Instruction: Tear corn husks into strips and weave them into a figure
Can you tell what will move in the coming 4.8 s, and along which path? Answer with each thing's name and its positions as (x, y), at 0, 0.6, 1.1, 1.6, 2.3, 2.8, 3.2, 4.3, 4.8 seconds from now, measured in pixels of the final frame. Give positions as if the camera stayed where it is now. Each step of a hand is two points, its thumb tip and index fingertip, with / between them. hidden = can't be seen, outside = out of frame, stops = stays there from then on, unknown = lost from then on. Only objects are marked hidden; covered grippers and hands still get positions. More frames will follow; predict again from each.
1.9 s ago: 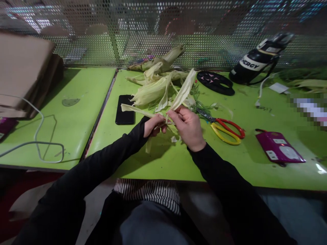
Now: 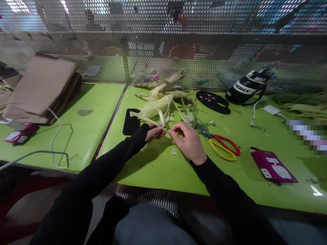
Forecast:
woven corn husk strips: (165, 128) (165, 129) (165, 131) (165, 130) (169, 137) (165, 135) (164, 133) (163, 130) (164, 130)
left hand: (163, 127)/(165, 128) (167, 129)/(165, 126) (165, 132)/(166, 129) (166, 130)/(167, 133) (171, 141)/(170, 145) (170, 138)/(170, 142) (164, 136)/(169, 136) (165, 129)/(168, 128) (163, 130)/(169, 129)
right hand: (166, 132)/(170, 136) (155, 139)/(161, 148) (154, 144)/(160, 153) (168, 128)/(164, 129) (167, 129)/(166, 131) (167, 130)/(166, 136) (165, 135)/(168, 142) (157, 143)/(163, 153) (170, 131)/(172, 136)

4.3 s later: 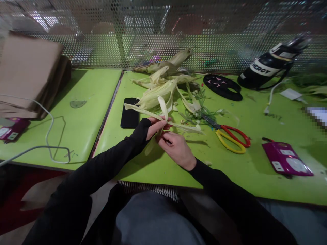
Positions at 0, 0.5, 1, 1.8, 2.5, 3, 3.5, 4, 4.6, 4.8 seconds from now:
woven corn husk strips: (166, 122) (167, 122) (172, 129) (165, 125) (171, 127) (163, 122) (162, 123) (168, 125) stops
left hand: (168, 121)/(171, 119) (166, 122)/(172, 120) (174, 130)/(178, 133) (167, 125)/(172, 123) (173, 127)/(173, 128) (163, 118)/(169, 120) (163, 117)/(168, 118) (169, 130)/(170, 126) (168, 125)/(171, 124) (169, 125)/(172, 124)
right hand: (158, 137)/(166, 147) (174, 124)/(176, 130) (171, 122)/(171, 128) (168, 135)/(163, 133) (174, 125)/(174, 125) (166, 135)/(165, 129) (163, 135)/(165, 132) (175, 126)/(173, 125) (171, 129)/(171, 126) (172, 127)/(174, 126)

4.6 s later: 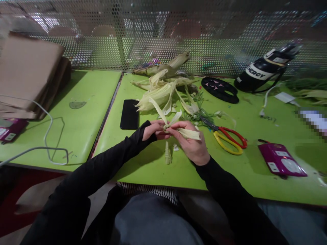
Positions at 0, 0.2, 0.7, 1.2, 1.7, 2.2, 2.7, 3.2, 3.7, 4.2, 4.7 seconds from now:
woven corn husk strips: (167, 127) (167, 127) (163, 123) (161, 123) (162, 125) (164, 127) (168, 132) (166, 131) (170, 132) (172, 135) (168, 135)
left hand: (168, 127)/(170, 125) (169, 126)/(171, 125) (165, 123)/(165, 119) (162, 119)/(162, 117) (165, 122)/(162, 119) (171, 127)/(167, 125) (172, 137)/(171, 134) (169, 132)/(165, 133) (177, 141)/(173, 138) (174, 138)/(171, 144) (173, 132)/(171, 139)
right hand: (170, 130)/(170, 128) (171, 128)/(173, 127) (163, 133)/(161, 130) (169, 131)/(169, 129) (158, 145)/(160, 146) (167, 137)/(160, 136) (171, 129)/(173, 130) (173, 131)/(176, 128) (175, 133)/(175, 132) (176, 123)/(173, 119) (172, 134)/(168, 134)

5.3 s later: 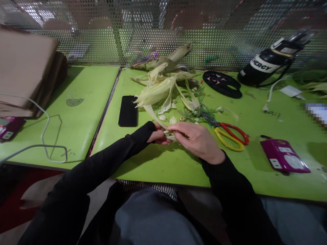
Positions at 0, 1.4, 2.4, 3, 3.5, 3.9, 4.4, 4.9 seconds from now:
woven corn husk strips: (167, 131) (169, 129) (168, 124) (168, 124) (166, 123) (165, 121) (168, 124) (174, 122)
left hand: (170, 136)/(172, 133) (173, 133)/(169, 125) (170, 131)/(170, 124) (172, 128)/(162, 103) (172, 125)/(160, 105) (166, 124)/(161, 116) (165, 129)/(163, 127) (168, 129)/(170, 124)
right hand: (175, 130)/(166, 129) (175, 128)/(171, 129) (169, 130)/(164, 125) (168, 130)/(171, 104) (166, 130)/(174, 104) (164, 124)/(170, 108) (168, 125)/(168, 117) (171, 123)/(172, 115)

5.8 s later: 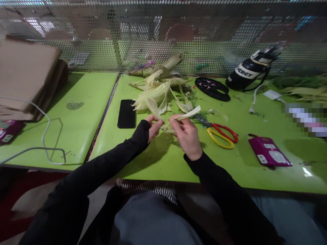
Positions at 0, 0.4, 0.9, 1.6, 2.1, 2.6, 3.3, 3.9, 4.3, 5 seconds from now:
woven corn husk strips: (166, 124) (168, 131) (168, 129) (166, 129) (168, 127) (165, 125) (166, 130) (168, 133) (162, 125) (165, 127)
left hand: (168, 120)/(162, 124) (176, 137)/(169, 133) (172, 133)/(168, 133) (168, 128)/(168, 128) (169, 128)/(161, 130) (166, 125)/(165, 124) (168, 134)/(168, 139) (170, 131)/(169, 141) (164, 120)/(167, 124) (169, 127)/(167, 134)
right hand: (170, 119)/(168, 121) (172, 118)/(168, 121) (179, 118)/(173, 125) (170, 122)/(161, 121) (170, 125)/(164, 121) (167, 125)/(165, 125) (168, 122)/(167, 126) (164, 121)/(164, 126) (164, 127)/(165, 133) (167, 123)/(170, 130)

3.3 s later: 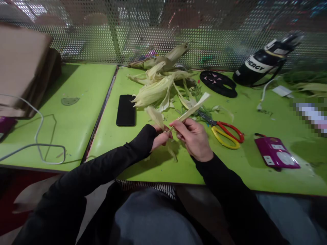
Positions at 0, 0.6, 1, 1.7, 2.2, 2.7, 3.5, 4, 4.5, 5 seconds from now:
woven corn husk strips: (169, 130) (171, 133) (165, 123) (168, 126) (166, 121) (168, 127) (166, 124) (172, 137) (176, 143) (169, 126)
left hand: (170, 134)/(171, 139) (173, 130)/(171, 141) (166, 118)/(170, 123) (172, 126)/(169, 134) (166, 119)/(171, 120) (169, 126)/(172, 125) (172, 127)/(171, 125) (172, 138)/(177, 143) (180, 144)/(183, 152) (172, 126)/(172, 134)
right hand: (172, 122)/(169, 126) (167, 120)/(167, 125) (167, 126)/(167, 133) (170, 122)/(172, 130) (173, 124)/(177, 130) (159, 140)/(161, 149) (169, 131)/(174, 141) (172, 123)/(176, 129) (169, 123)/(174, 133) (173, 122)/(172, 126)

